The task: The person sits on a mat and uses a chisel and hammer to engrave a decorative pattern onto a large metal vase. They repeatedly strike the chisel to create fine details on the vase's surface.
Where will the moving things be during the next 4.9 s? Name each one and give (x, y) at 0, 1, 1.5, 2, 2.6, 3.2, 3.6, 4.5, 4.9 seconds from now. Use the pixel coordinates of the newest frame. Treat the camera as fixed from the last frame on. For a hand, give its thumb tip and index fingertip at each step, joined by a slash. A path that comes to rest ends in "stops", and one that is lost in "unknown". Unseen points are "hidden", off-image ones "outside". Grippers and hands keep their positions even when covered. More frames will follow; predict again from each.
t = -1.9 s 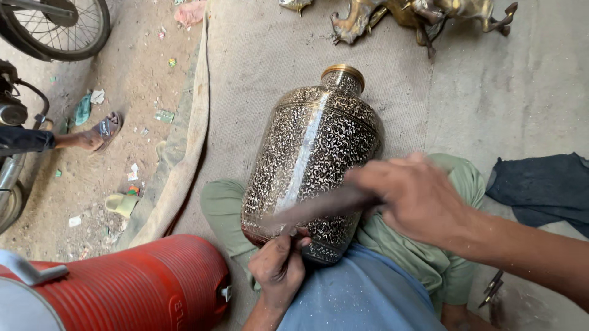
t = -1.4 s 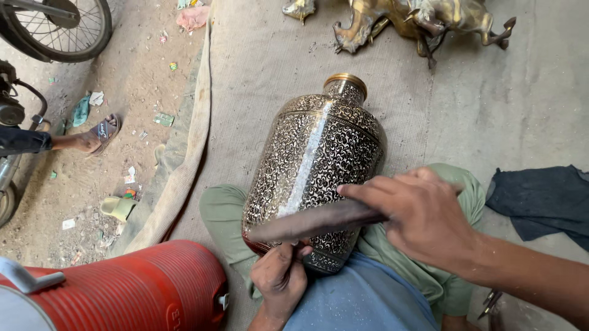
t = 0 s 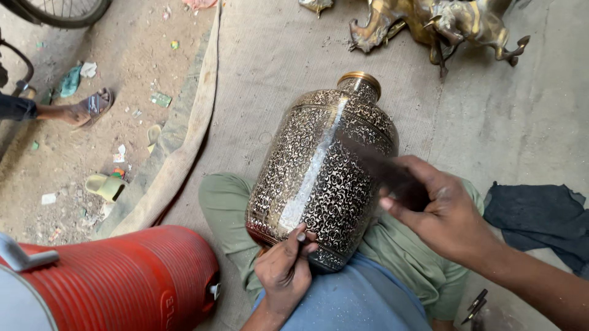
dark wooden mallet stick: (387, 173) (356, 187) (347, 203) (355, 210) (368, 178) (412, 101) (347, 187) (375, 163) (343, 199)
small metal chisel: (301, 240) (298, 237) (299, 237) (300, 244) (295, 234) (294, 232) stops
left hand: (302, 244)/(300, 222) (303, 241)/(297, 225) (300, 243)/(301, 226) (306, 235)/(299, 241) (298, 239)/(292, 217) (295, 240)/(292, 214) (296, 237)/(294, 216) (296, 243)/(295, 219) (294, 234)/(295, 225)
right hand: (386, 203)/(382, 172) (388, 203)/(362, 168) (395, 208)/(358, 177) (398, 215)/(356, 187) (391, 192)/(373, 163) (371, 167)/(371, 128) (388, 192)/(356, 163) (372, 197)/(364, 171) (384, 204)/(345, 174)

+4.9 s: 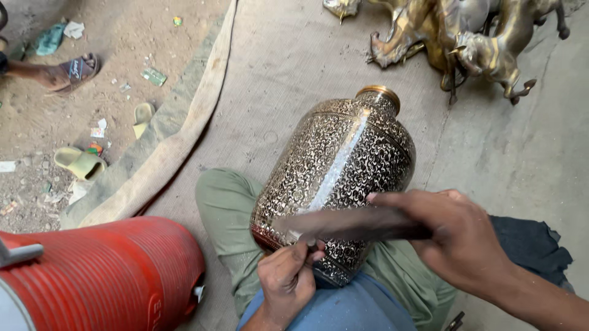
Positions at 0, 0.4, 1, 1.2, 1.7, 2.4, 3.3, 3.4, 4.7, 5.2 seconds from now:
dark wooden mallet stick: (370, 223) (437, 117) (455, 100) (380, 179) (393, 179) (370, 217) (389, 194) (379, 167) (357, 207) (357, 210)
small metal chisel: (310, 246) (302, 242) (306, 237) (308, 238) (309, 237) (308, 243) (302, 231) (306, 231) (292, 237) (288, 235)
left hand: (307, 250)/(313, 242) (307, 248)/(305, 226) (308, 246)/(310, 220) (304, 248)/(310, 222) (302, 247)/(309, 223) (304, 248)/(311, 237) (302, 239)/(302, 214) (301, 244)/(307, 215) (298, 237)/(300, 227) (293, 235)/(296, 223)
right hand: (411, 234)/(377, 199) (400, 205)/(390, 167) (394, 179)/(398, 139) (397, 202)/(381, 171) (393, 209)/(388, 178) (421, 219)/(383, 196) (432, 198)/(397, 175) (411, 181)/(387, 147) (389, 212)/(360, 185) (401, 225)/(361, 182)

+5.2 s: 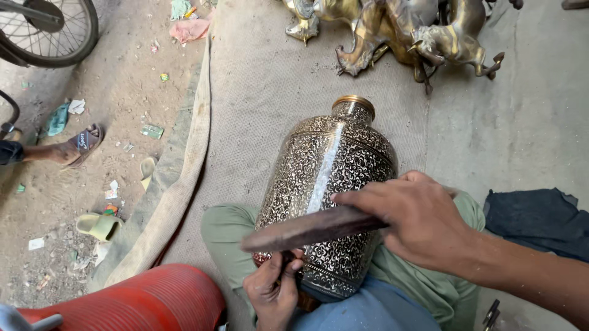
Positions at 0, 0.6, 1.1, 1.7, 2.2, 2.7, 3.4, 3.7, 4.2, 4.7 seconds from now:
engraved black and brass vase: (329, 202) (323, 204) (338, 191) (340, 180) stops
dark wooden mallet stick: (339, 222) (397, 228) (414, 193) (408, 186) (455, 171) (403, 162) (416, 138) (396, 165) (424, 142) (398, 171)
small metal chisel: (286, 257) (235, 207) (248, 205) (258, 164) (350, 165) (349, 166) (340, 173) (337, 175) (343, 170) (345, 174)
left hand: (292, 256)/(291, 245) (240, 197)/(232, 183) (249, 197)/(247, 188) (266, 176)/(259, 157) (345, 181)/(355, 169) (346, 181)/(353, 175) (337, 184)/(343, 181) (335, 188)/(342, 184) (336, 187)/(345, 179) (341, 184)/(347, 181)
right hand: (384, 227)/(336, 195) (372, 240)/(380, 232) (402, 195)/(391, 199) (398, 191)/(393, 200) (423, 199)/(437, 174) (413, 177)/(413, 154) (413, 184)/(408, 160) (416, 180)/(413, 151) (416, 178)/(419, 152) (423, 185)/(414, 164)

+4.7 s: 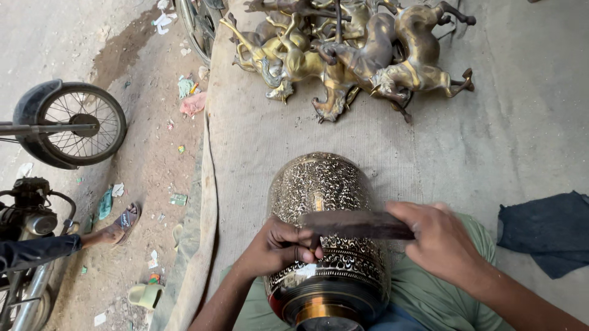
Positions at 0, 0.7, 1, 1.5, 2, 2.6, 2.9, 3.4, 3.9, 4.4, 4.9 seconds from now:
dark wooden mallet stick: (370, 224) (387, 195) (393, 187) (370, 227) (383, 219) (379, 229) (380, 235) (397, 219) (392, 208) (376, 227) (368, 229)
small metal chisel: (314, 243) (326, 236) (324, 236) (320, 242) (319, 242) (318, 243) (319, 244) (324, 242) (326, 240) (324, 241) (322, 242)
left hand: (313, 252)/(316, 250) (323, 252)/(334, 229) (320, 252)/(328, 235) (320, 255)/(324, 250) (314, 257)/(323, 244) (313, 255)/(324, 243) (317, 254)/(324, 250) (318, 256)/(332, 237) (323, 252)/(326, 252) stops
right hand: (396, 234)/(383, 215) (396, 224)/(389, 202) (383, 232)/(379, 205) (387, 240)/(380, 208) (381, 252)/(375, 226) (389, 254)/(383, 236) (403, 255)/(394, 238) (395, 251)/(386, 225) (386, 241)/(382, 215) stops

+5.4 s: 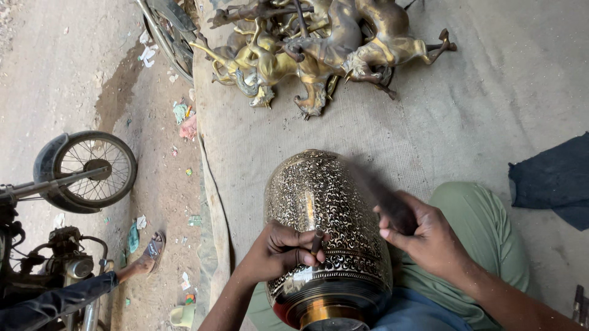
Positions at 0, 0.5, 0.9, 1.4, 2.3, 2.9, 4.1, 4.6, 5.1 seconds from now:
dark wooden mallet stick: (387, 202) (410, 183) (380, 221) (382, 224) (383, 227) (380, 236) (423, 191) (376, 229) (395, 212)
small metal chisel: (317, 243) (322, 241) (329, 242) (329, 243) (329, 247) (329, 248) (335, 241) stops
left hand: (313, 256)/(323, 243) (320, 251)/(328, 240) (327, 256)/(337, 241) (327, 256)/(338, 242) (325, 259)/(336, 241) (325, 259)/(336, 250) (334, 258)/(343, 241) (330, 257)/(339, 247) (327, 260)/(339, 243)
right hand: (382, 233)/(378, 210) (390, 226)/(389, 195) (414, 238)/(397, 212) (396, 242)/(389, 218) (402, 244)/(401, 220) (398, 246)/(397, 222) (394, 237)/(392, 213) (396, 244)/(392, 219) (396, 249)/(396, 230)

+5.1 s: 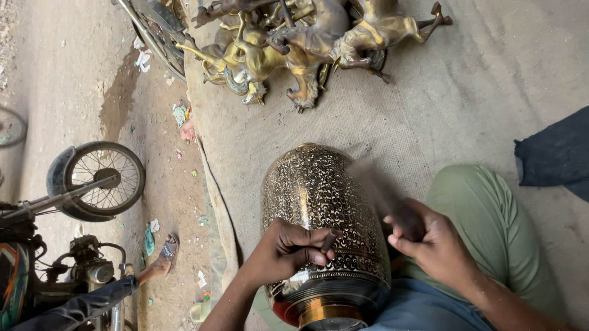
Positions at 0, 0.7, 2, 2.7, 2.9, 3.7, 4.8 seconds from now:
dark wooden mallet stick: (390, 202) (387, 224) (430, 183) (381, 230) (379, 234) (404, 212) (386, 227)
left hand: (322, 257)/(333, 238) (324, 256)/(337, 242) (334, 257)/(345, 229) (332, 256)/(341, 245) (332, 256)/(339, 251) (329, 256)/(342, 242) (332, 254)/(343, 241)
right hand: (393, 240)/(393, 220) (407, 240)/(402, 222) (399, 234)/(394, 207) (398, 242)/(392, 218) (399, 246)/(392, 226) (402, 247)/(395, 220) (412, 252)/(406, 224)

